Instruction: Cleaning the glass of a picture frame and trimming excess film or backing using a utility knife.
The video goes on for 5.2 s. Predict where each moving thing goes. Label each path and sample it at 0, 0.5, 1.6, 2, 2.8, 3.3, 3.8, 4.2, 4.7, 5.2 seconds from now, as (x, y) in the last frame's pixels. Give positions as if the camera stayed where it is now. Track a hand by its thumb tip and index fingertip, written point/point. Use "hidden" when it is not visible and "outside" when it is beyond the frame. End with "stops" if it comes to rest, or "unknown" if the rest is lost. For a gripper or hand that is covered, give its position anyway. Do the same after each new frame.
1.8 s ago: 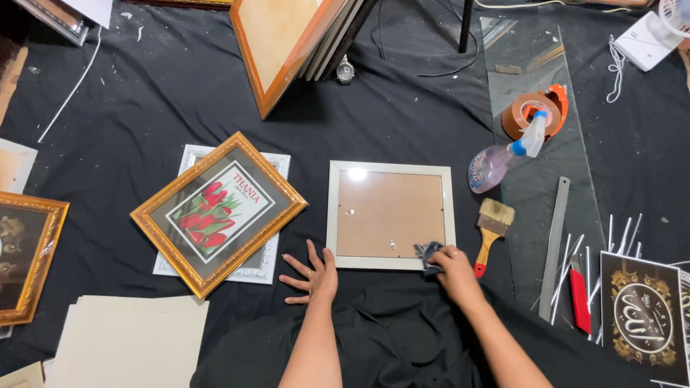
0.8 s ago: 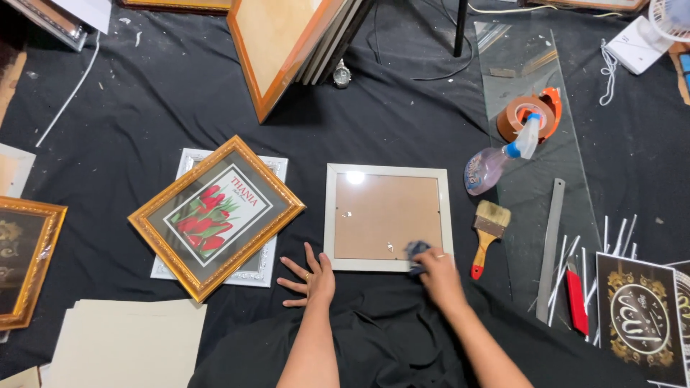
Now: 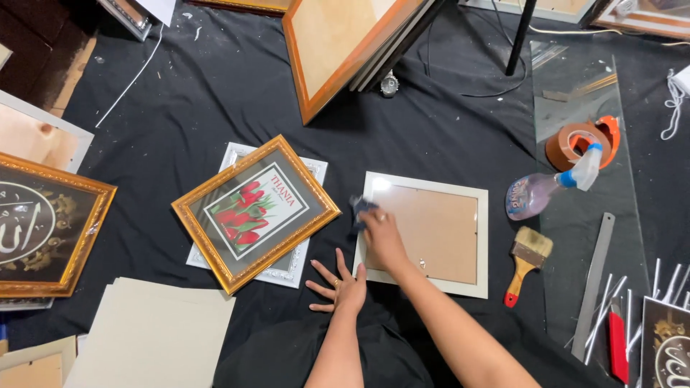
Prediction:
dark blue cleaning cloth: (361, 211) (357, 231) (409, 181) (412, 181) (474, 236) (472, 272) (476, 197) (477, 277) (407, 261) (429, 258)
right hand: (367, 233)/(359, 217) (372, 261)/(356, 226) (409, 197)/(406, 177) (420, 196)/(416, 178) (477, 258)/(477, 238) (480, 294)/(472, 272) (485, 208)/(481, 191) (483, 301)/(481, 279) (406, 271)/(394, 262) (441, 279)/(429, 260)

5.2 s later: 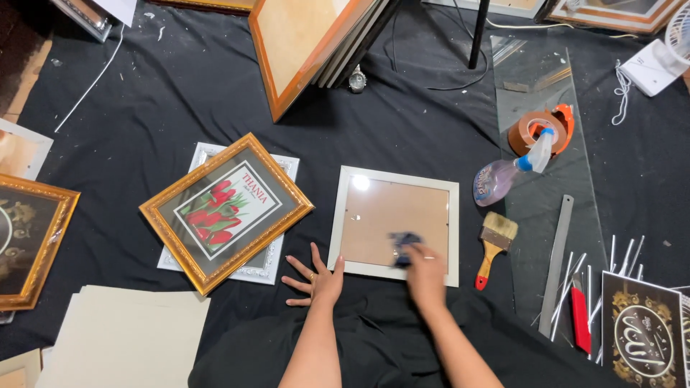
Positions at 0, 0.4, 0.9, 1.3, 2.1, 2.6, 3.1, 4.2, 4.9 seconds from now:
dark blue cleaning cloth: (404, 247) (376, 236) (417, 227) (368, 219) (412, 209) (387, 200) (401, 195) (431, 193) (360, 183)
right hand: (417, 266)/(404, 248) (374, 256)/(370, 235) (422, 245)/(417, 225) (366, 238)/(361, 218) (407, 223)/(410, 206) (394, 216)/(386, 196) (396, 211)/(395, 193) (426, 208)/(426, 193) (356, 197)/(356, 180)

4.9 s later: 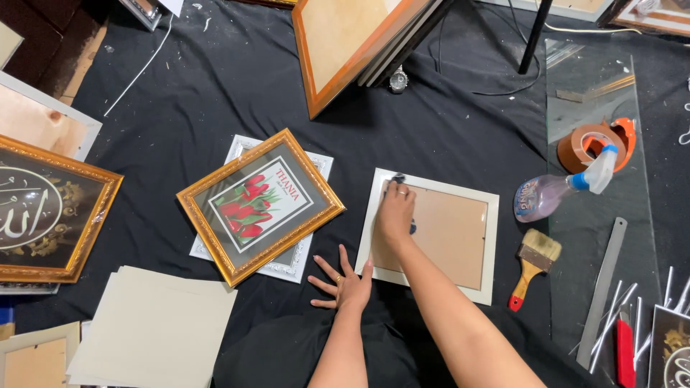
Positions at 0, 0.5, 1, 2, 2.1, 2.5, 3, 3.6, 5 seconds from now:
dark blue cleaning cloth: (397, 185) (452, 200) (422, 197) (388, 266) (401, 270) (457, 282) (477, 253) (441, 195) (456, 260)
right hand: (392, 200)/(393, 181) (454, 219)/(452, 198) (414, 213)/(416, 195) (393, 290)/(385, 266) (408, 295)/(400, 270) (466, 307)/(457, 282) (473, 271)/(478, 251) (428, 210)/(440, 191) (456, 278)/(455, 256)

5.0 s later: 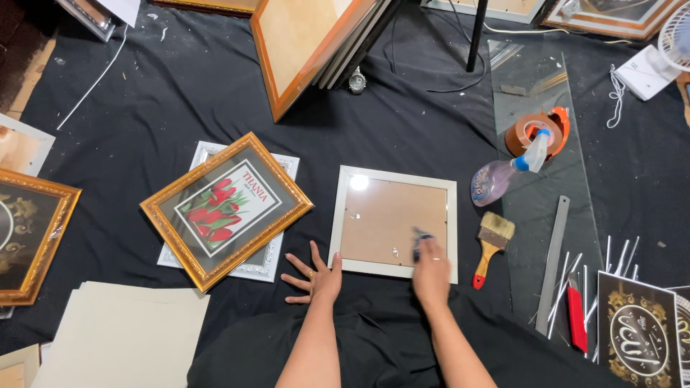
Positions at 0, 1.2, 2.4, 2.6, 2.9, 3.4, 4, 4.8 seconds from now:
dark blue cleaning cloth: (420, 244) (341, 243) (446, 276) (446, 276) (446, 276) (434, 240) (415, 237) (446, 244)
left hand: (335, 254)/(310, 243) (332, 254)/(307, 245) (354, 289)/(328, 270) (373, 291)/(353, 267) (409, 290)/(404, 268) (434, 268)/(442, 249) (415, 264)/(416, 245) (443, 257)/(450, 250)
right hand: (423, 261)/(421, 241) (343, 268)/(336, 247) (458, 296)/(460, 283) (447, 305)/(448, 289) (465, 297)/(455, 285) (452, 281)/(443, 261) (453, 264)/(450, 246) (452, 263)/(450, 245)

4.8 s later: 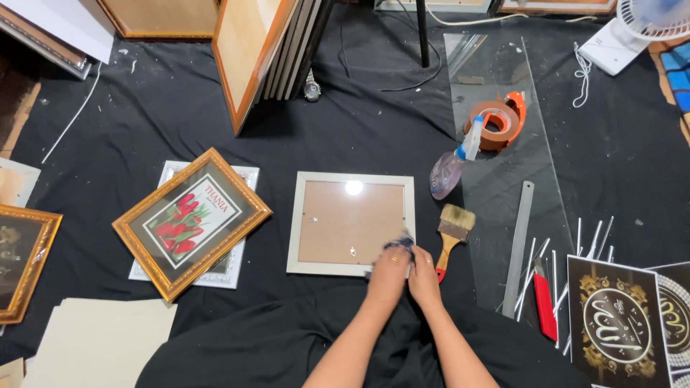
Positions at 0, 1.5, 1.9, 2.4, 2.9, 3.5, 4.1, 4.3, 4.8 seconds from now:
dark blue cleaning cloth: (400, 246) (400, 218) (313, 194) (396, 195) (336, 182) (405, 215) (388, 265) (358, 264) (307, 246)
left hand: (401, 260)/(408, 252) (404, 235)/(411, 221) (322, 214)/(318, 198) (394, 210)/(397, 199) (344, 203)/(341, 183) (402, 239)/(407, 220) (381, 287)/(389, 270) (349, 286)/(359, 269) (300, 270)/(307, 248)

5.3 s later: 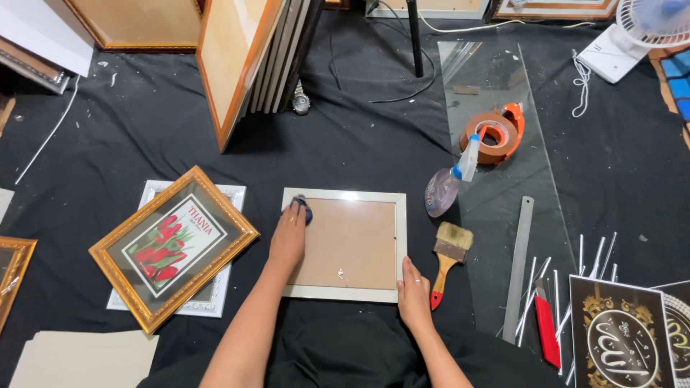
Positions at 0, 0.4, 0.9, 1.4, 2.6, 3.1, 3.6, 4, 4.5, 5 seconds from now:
dark blue cleaning cloth: (301, 208) (348, 197) (367, 210) (378, 225) (306, 252) (388, 275) (293, 265) (302, 231) (309, 205) (337, 219)
left hand: (300, 227)/(301, 207) (355, 213)/(353, 196) (368, 224)/(367, 212) (386, 245)/(385, 229) (302, 272)/(310, 251) (384, 294)/(399, 277) (286, 288)/(298, 265) (305, 253)/(305, 231) (313, 227)/(313, 206) (340, 237)/(338, 218)

